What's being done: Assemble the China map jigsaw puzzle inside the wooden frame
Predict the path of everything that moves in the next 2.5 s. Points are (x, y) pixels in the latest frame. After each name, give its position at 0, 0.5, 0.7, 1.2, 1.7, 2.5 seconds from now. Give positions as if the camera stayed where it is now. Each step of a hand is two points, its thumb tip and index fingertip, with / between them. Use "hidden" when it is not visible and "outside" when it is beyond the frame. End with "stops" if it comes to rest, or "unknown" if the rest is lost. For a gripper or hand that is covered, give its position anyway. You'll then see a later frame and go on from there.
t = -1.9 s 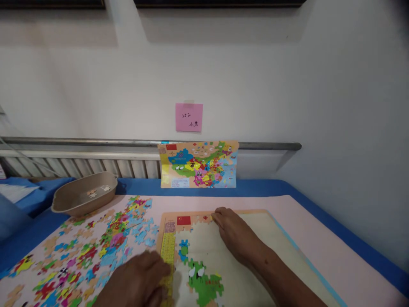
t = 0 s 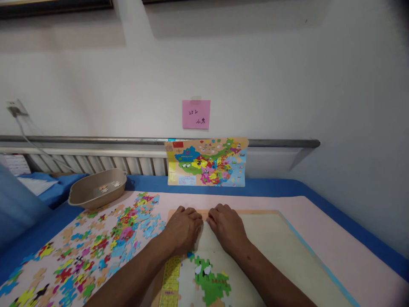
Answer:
left hand: (200, 229)/(200, 229) (201, 229)/(199, 230) (200, 228)/(200, 230) (201, 228)/(199, 230) (196, 222)/(198, 227) (179, 226)/(186, 232)
right hand: (210, 217)/(211, 219) (209, 217)/(210, 218) (209, 217)/(209, 218) (213, 223)/(207, 225) (226, 215)/(221, 219) (225, 212)/(220, 214)

